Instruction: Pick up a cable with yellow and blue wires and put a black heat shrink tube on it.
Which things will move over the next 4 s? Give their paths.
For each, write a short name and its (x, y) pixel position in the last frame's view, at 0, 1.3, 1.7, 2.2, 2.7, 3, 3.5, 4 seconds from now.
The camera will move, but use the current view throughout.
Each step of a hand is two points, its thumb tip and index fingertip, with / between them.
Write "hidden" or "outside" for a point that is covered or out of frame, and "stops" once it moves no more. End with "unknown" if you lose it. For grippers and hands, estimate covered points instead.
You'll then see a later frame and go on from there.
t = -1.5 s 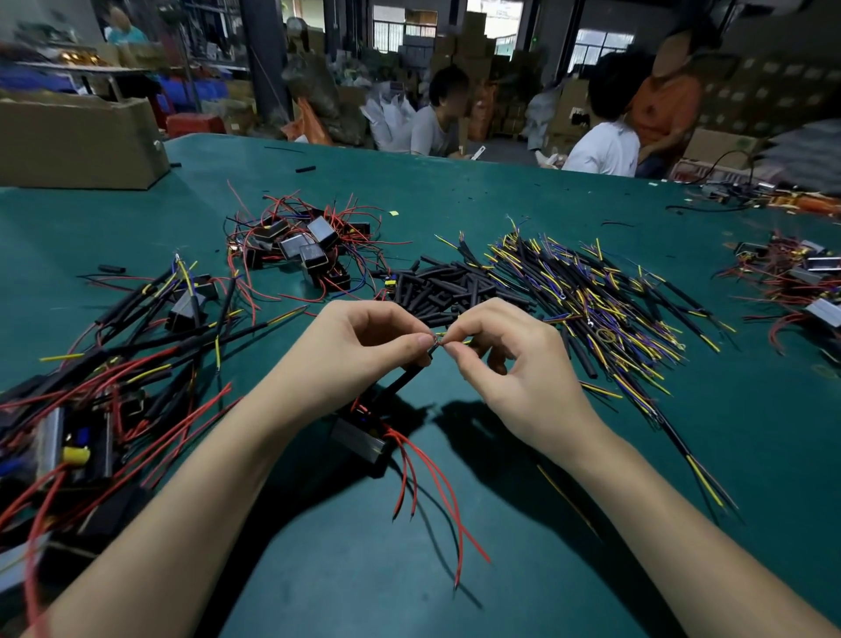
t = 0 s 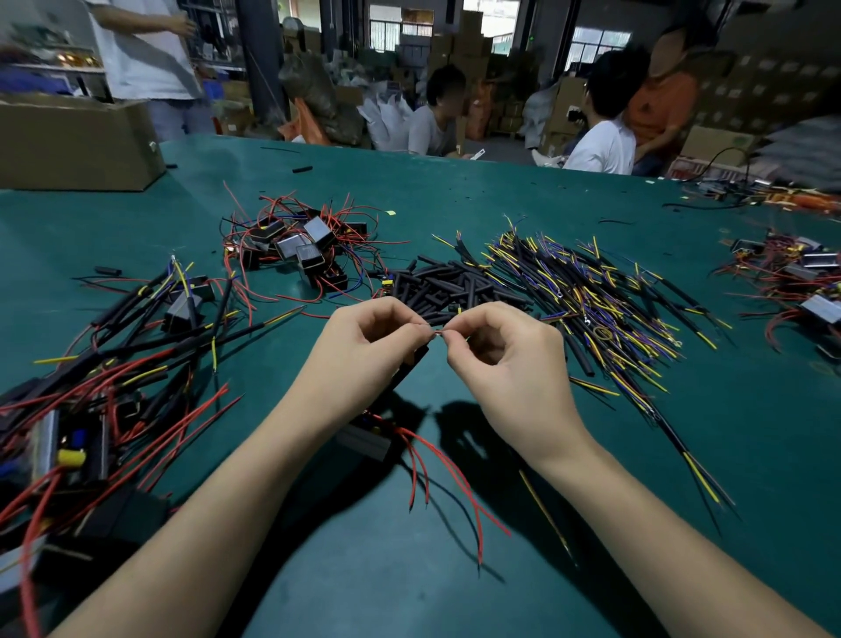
black cable with yellow and blue wires: hidden (472, 341) (479, 359) (482, 360) (483, 352) (493, 361) hidden hidden
left hand: (428, 328)/(428, 343) (419, 323)/(430, 337) (427, 328)/(431, 339) (435, 330)/(429, 337) (438, 334)/(435, 344) (435, 333)/(434, 340) (445, 344)/(457, 360) (436, 332)/(423, 347)

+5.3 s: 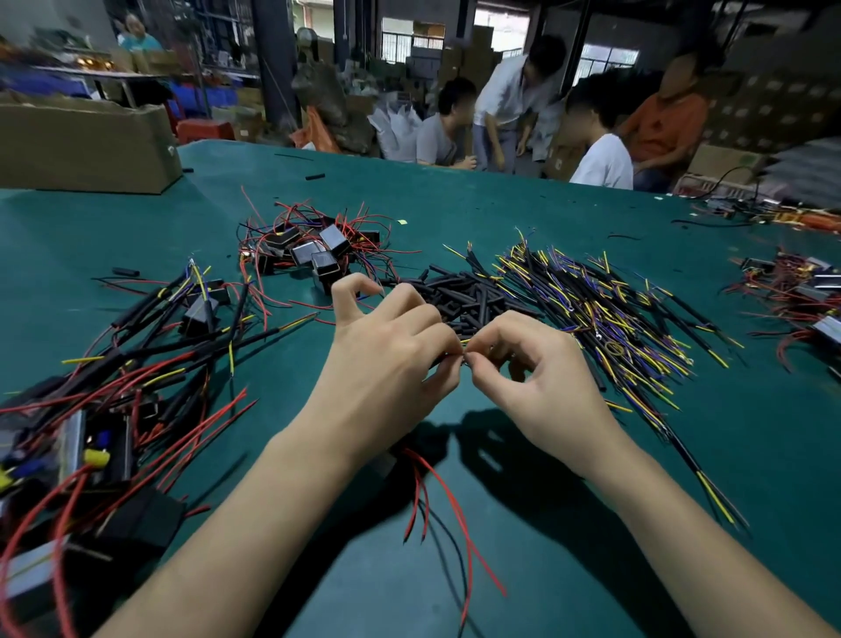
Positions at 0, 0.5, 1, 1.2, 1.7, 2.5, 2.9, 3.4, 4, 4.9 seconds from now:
black box component with red wires and sleeved leads: (386, 462) (383, 456) (376, 451) (374, 453) (371, 438) (370, 450) (377, 454) (363, 443) (362, 448) (392, 441)
black cable with yellow and blue wires: hidden hidden hidden hidden (480, 350) (486, 353) (521, 362) (520, 356) (520, 359) (529, 346)
left hand: (457, 349)/(449, 362) (468, 353)/(460, 374) (437, 371)/(435, 370) (437, 373)/(433, 380) (444, 358)/(444, 356) (463, 357)/(472, 344) (462, 368)/(465, 366) (437, 373)/(438, 408) (455, 381)/(454, 387) (431, 388)/(445, 371)
right hand: (469, 357)/(469, 365) (480, 355)/(474, 356) (474, 356)/(471, 360) (472, 355)/(469, 359) (479, 360)/(478, 313) (476, 365)/(475, 347) (492, 372)/(482, 370) (492, 368)/(487, 366) (490, 362)/(477, 361) (504, 348)/(499, 340)

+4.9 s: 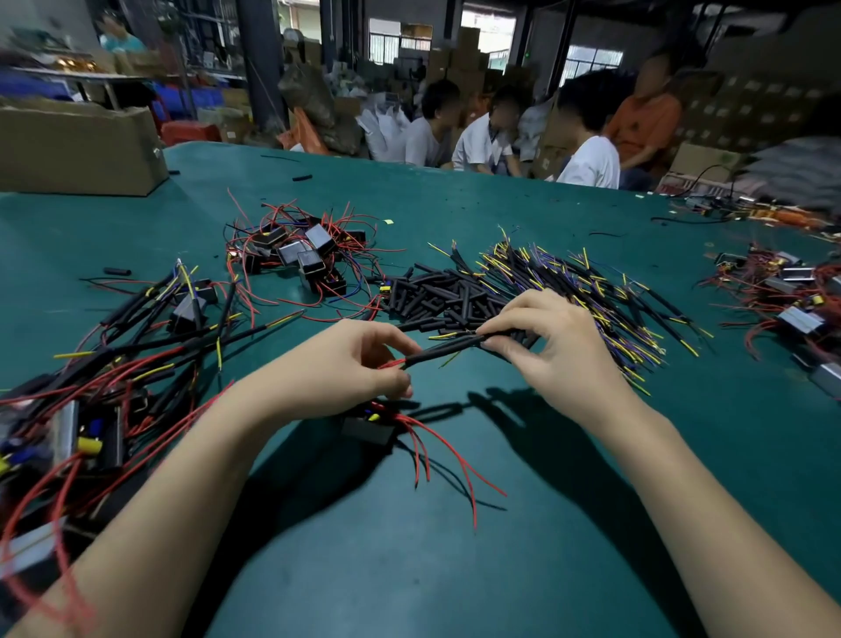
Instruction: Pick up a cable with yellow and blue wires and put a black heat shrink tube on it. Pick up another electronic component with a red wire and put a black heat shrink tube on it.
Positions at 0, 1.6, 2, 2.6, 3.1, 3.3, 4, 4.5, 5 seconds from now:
black box component with red wires and sleeved leads: (371, 424) (92, 394) (102, 392) (89, 401) stops
black cable with yellow and blue wires: (506, 337) (225, 328) (217, 334) hidden hidden hidden hidden hidden hidden
gray box component with red, black and blue wires: (319, 238) (319, 238) (319, 238) (319, 238) (315, 240) (333, 189) (332, 241) (401, 136) (499, 224)
right hand: (482, 339)/(477, 332) (228, 322)/(213, 324) (250, 335)/(198, 320) (330, 231)/(336, 216) (308, 242)/(334, 249) (324, 198)/(338, 202) (340, 253)/(344, 260) (395, 158)/(409, 147) (498, 239)/(493, 233)

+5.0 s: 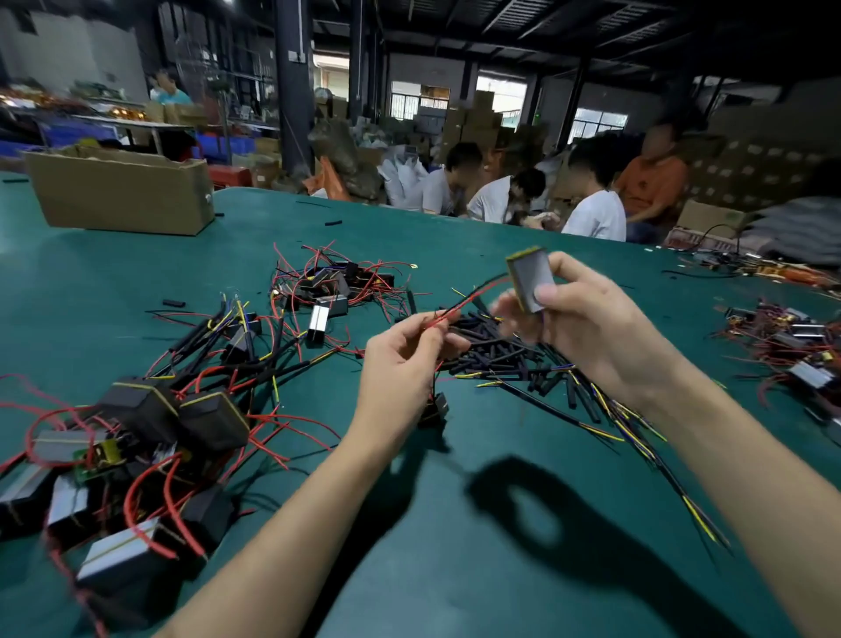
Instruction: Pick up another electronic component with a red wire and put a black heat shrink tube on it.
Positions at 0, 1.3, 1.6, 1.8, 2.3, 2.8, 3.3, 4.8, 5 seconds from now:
gray box component with red, black and blue wires: (531, 279) (492, 453) (488, 456) (481, 453) (469, 462) (451, 461) (447, 458) (436, 459) (434, 461)
left hand: (439, 324)/(460, 314) (471, 357)/(474, 365) (466, 361)/(472, 369) (452, 355)/(454, 364) (456, 356)/(456, 371) (459, 363)/(458, 372) (459, 363)/(455, 373) (450, 363)/(449, 372) (446, 363)/(444, 373)
right hand: (532, 292)/(527, 287) (464, 340)/(463, 342) (471, 337)/(471, 344) (478, 349)/(471, 339) (485, 352)/(477, 347) (477, 371)/(471, 359) (481, 361)/(481, 361) (488, 367)/(490, 377) (487, 371)/(480, 357)

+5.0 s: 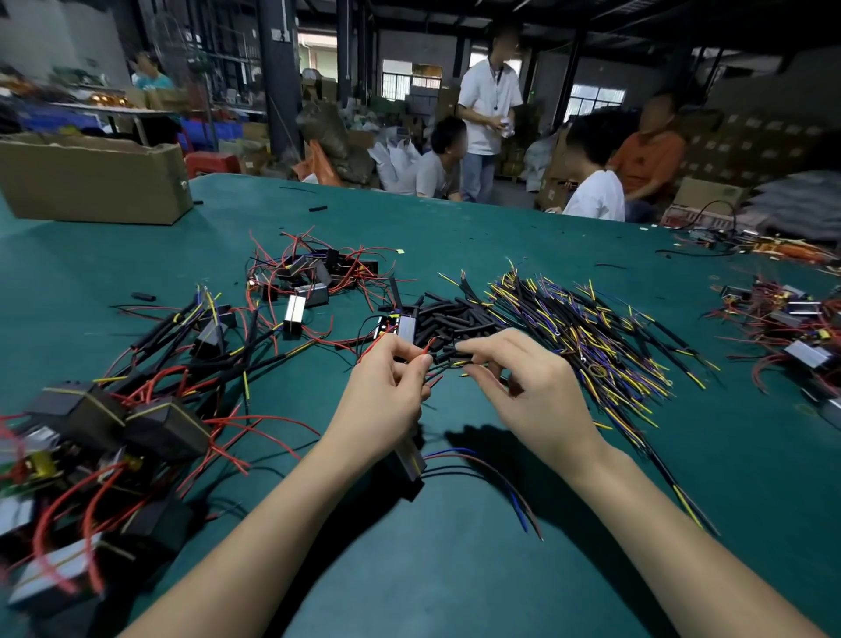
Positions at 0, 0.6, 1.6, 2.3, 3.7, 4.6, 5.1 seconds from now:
black heat shrink tube: hidden hidden hidden (529, 371) (493, 338) (480, 347) (478, 359)
left hand: (425, 353)/(423, 364) (428, 354)/(426, 363) (438, 356)/(437, 363) (450, 361)/(451, 368) (442, 360)/(446, 364) (455, 370)/(450, 359) (448, 400)/(446, 390)
right hand: (467, 361)/(460, 347) (467, 364)/(469, 374) (528, 356)/(558, 359) (530, 364)/(543, 365) (486, 328)/(486, 338) (466, 348)/(462, 351) (463, 363)/(462, 366)

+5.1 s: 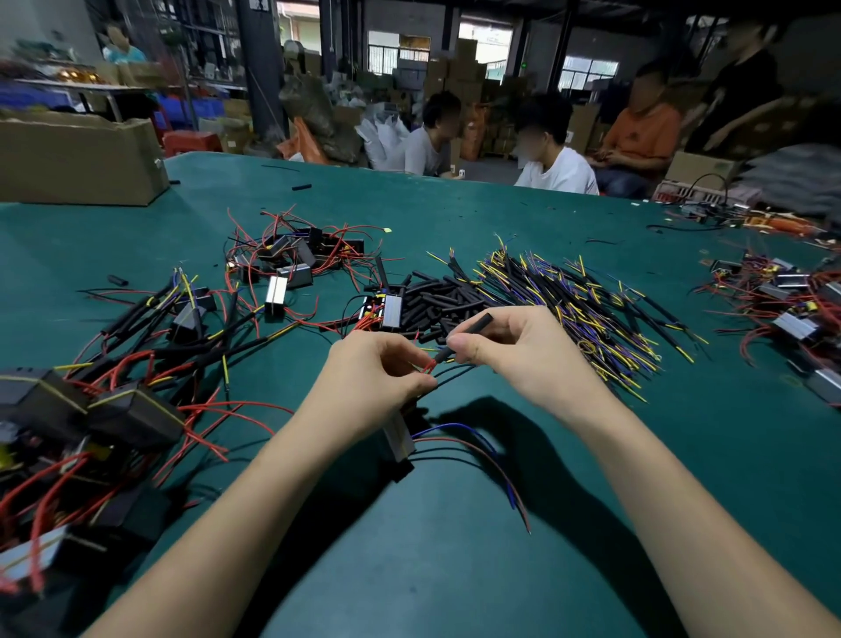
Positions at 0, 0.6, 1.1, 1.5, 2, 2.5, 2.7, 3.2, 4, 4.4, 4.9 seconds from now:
gray box component with red, black and blue wires: (397, 437) (400, 439) (396, 426) (401, 436) (403, 434) (424, 430) (419, 417) (434, 412) (419, 429) stops
black heat shrink tube: (464, 337) (461, 338) (466, 342) (463, 353) (446, 359) (449, 361) (457, 334) hidden hidden hidden hidden
black heat shrink tube: hidden hidden hidden hidden hidden hidden hidden hidden (496, 312) (477, 329) (474, 330)
left hand: (434, 380)/(432, 369) (440, 387)/(431, 376) (433, 381)/(430, 359) (456, 384)/(437, 383) (439, 388)/(424, 388) (487, 399)/(492, 361) (458, 362)/(456, 364) (453, 353)/(453, 360) (438, 351)/(446, 332) stops
right hand: (449, 341)/(447, 344) (444, 337)/(448, 348) (441, 354)/(446, 355) (435, 374)/(440, 368) (468, 322)/(466, 331) (471, 309)/(464, 317) (477, 303)/(474, 296) (534, 337)/(537, 338) (511, 300)/(502, 291) (501, 308)/(492, 302) (502, 306)/(491, 303)

